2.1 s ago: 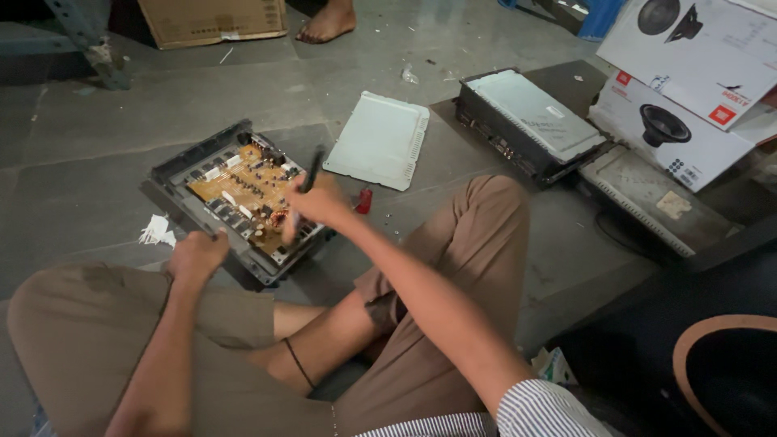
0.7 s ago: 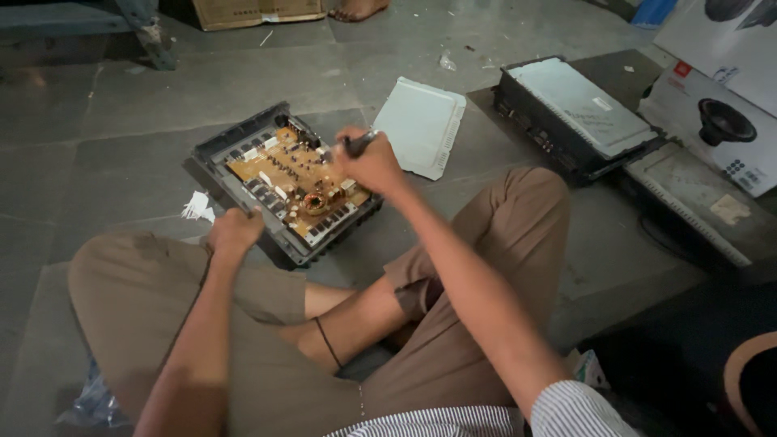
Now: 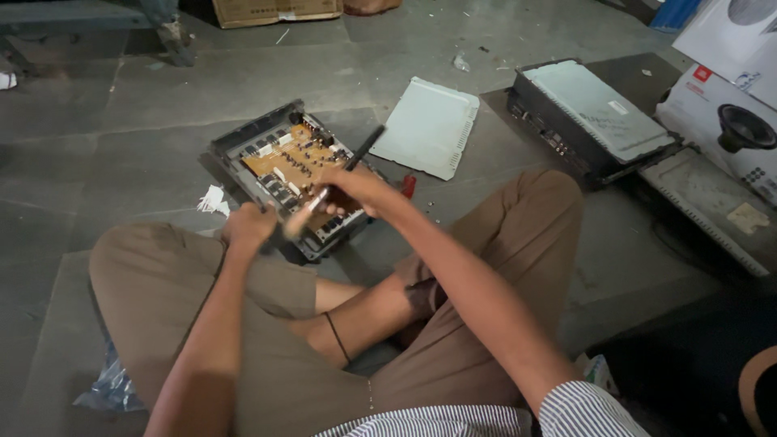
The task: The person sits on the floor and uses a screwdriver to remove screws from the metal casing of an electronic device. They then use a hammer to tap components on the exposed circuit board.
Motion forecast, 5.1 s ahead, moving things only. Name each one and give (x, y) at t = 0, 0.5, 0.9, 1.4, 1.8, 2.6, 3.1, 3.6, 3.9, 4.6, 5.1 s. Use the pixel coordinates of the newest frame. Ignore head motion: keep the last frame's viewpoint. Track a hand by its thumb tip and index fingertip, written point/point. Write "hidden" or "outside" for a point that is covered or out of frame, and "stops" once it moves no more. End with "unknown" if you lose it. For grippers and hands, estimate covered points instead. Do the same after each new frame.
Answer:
black-handled paint brush: (334, 182) (314, 200) (352, 156) (331, 176) (332, 186) (284, 196) (283, 208) (283, 185) (274, 178) (275, 179) (275, 187)
left hand: (272, 204)/(257, 217) (268, 203)/(257, 214) (269, 205)/(254, 213) (265, 187)/(262, 202) (278, 177)/(270, 189) (304, 187)/(304, 181) (301, 209)/(292, 201) (305, 195)/(290, 201) (295, 192)/(277, 199) (279, 188)/(270, 180) (294, 193)/(272, 204)
right hand: (318, 183)/(318, 197) (319, 202)/(332, 192) (348, 170)/(367, 168) (341, 181)/(346, 171) (317, 183)/(314, 190) (327, 200)/(311, 176) (352, 182)/(348, 180) stops

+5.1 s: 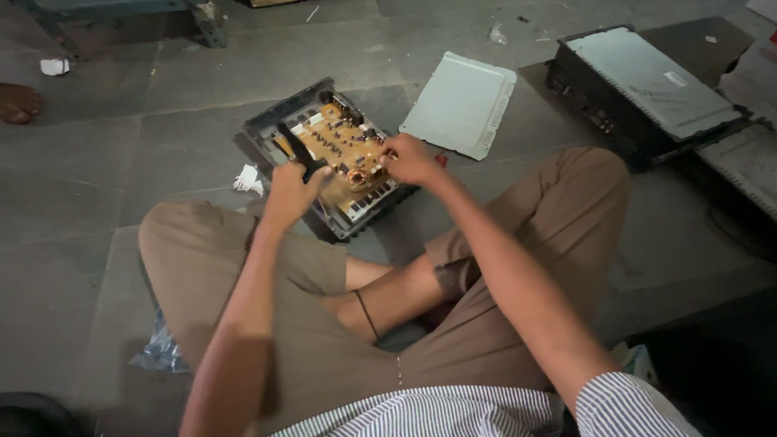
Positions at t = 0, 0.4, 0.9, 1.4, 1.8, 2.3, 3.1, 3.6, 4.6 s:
black-handled paint brush: (308, 164) (315, 159) (300, 160) (311, 160) (318, 143) (313, 133) (320, 140) (272, 139) (308, 141)
left hand: (326, 170)/(305, 181) (334, 163)/(313, 179) (314, 163)/(303, 174) (329, 163)/(317, 173) (332, 144)/(316, 153) (317, 134)/(309, 129) (309, 141)/(310, 130) (294, 136)/(282, 143) (323, 152)/(309, 159)
right hand: (380, 161)/(381, 157) (384, 161)/(384, 155) (385, 163)/(384, 157) (386, 167)/(384, 161) (388, 163)/(386, 157) (388, 163)/(387, 155) (388, 166)/(388, 159) (391, 169)/(390, 163) (390, 175)/(391, 168)

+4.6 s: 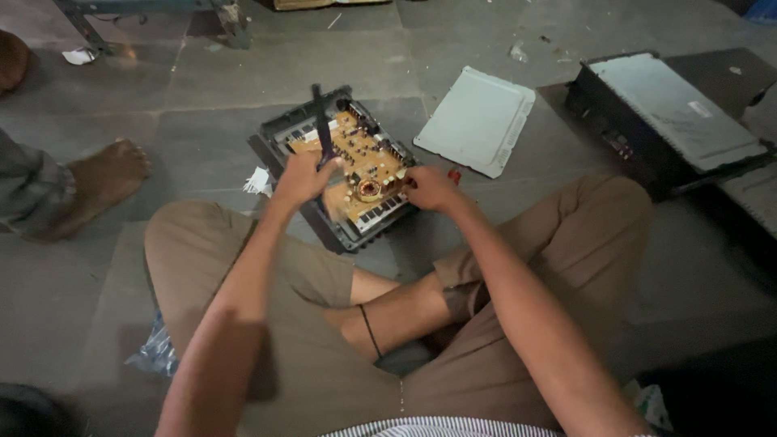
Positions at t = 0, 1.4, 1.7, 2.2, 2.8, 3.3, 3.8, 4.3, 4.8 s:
black-handled paint brush: (327, 151) (297, 133) (336, 165) (323, 139) (328, 162) (324, 157) (319, 149) (321, 159) (389, 157)
left hand: (340, 163)/(325, 169) (299, 150)/(288, 145) (344, 179)/(333, 181) (326, 156)/(312, 152) (342, 174)/(324, 173) (341, 172)/(331, 175) (338, 158)/(323, 158) (343, 161)/(335, 167) (319, 158)/(322, 158)
right hand: (406, 190)/(407, 183) (407, 195)/(409, 190) (406, 195)/(409, 190) (404, 195)/(409, 188) (408, 196)/(409, 192) (406, 193)/(408, 190) (408, 194)/(409, 186) (391, 164)/(390, 147) (374, 167)/(379, 146)

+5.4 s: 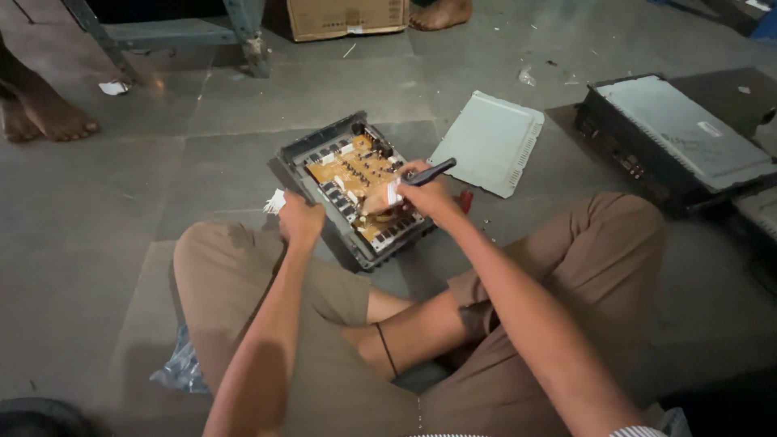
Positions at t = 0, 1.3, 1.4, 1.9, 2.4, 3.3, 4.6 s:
black-handled paint brush: (410, 183) (381, 143) (378, 140) (382, 137) (381, 142) stops
right hand: (396, 186)/(398, 171) (373, 151)/(381, 153) (374, 139)/(381, 144) (374, 128)/(371, 136) (372, 137)/(375, 146) (385, 133)/(380, 142) (379, 129)/(370, 142)

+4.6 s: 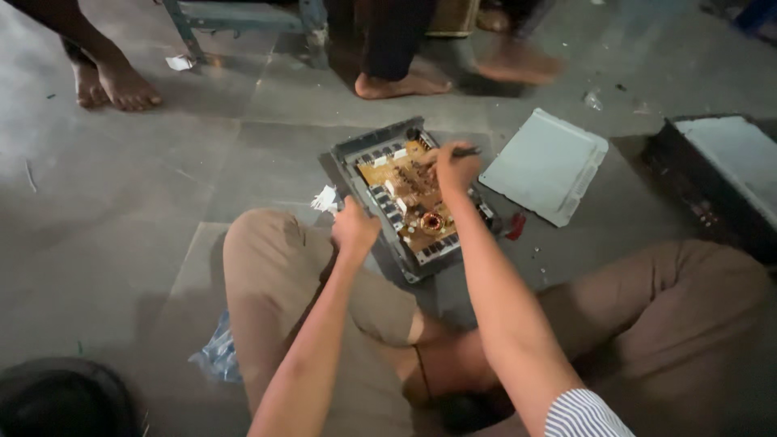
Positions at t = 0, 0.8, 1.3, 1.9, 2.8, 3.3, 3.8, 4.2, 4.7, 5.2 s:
black-handled paint brush: (446, 157) (439, 166) (478, 177) (481, 187) (473, 188) (482, 175) (477, 201) (479, 198) (490, 189) (476, 208)
left hand: (373, 218)/(354, 206) (373, 214)/(353, 204) (368, 212)/(350, 202) (371, 217)/(352, 205) (377, 212)/(361, 219) stops
right hand: (443, 139)/(431, 152) (428, 152)/(429, 151) (470, 171)/(465, 186) (473, 186)/(468, 182) (462, 196)/(467, 183) (470, 180)/(477, 171) (472, 199)/(476, 187) (469, 201)/(477, 185) (477, 188)/(481, 180) (465, 204)/(461, 211)

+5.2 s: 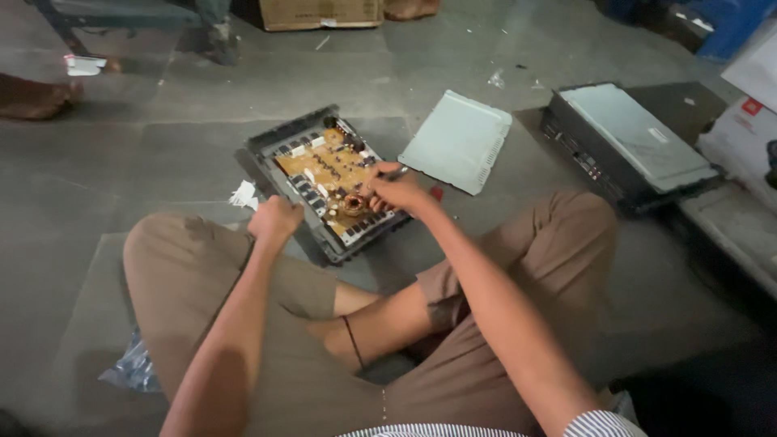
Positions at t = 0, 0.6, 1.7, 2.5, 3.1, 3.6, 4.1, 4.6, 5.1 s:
black-handled paint brush: (381, 181) (418, 164) (382, 177) (380, 169) (388, 172) stops
right hand: (371, 179)/(369, 186) (410, 172)/(415, 186) (371, 175)/(385, 191) (372, 175)/(380, 180) stops

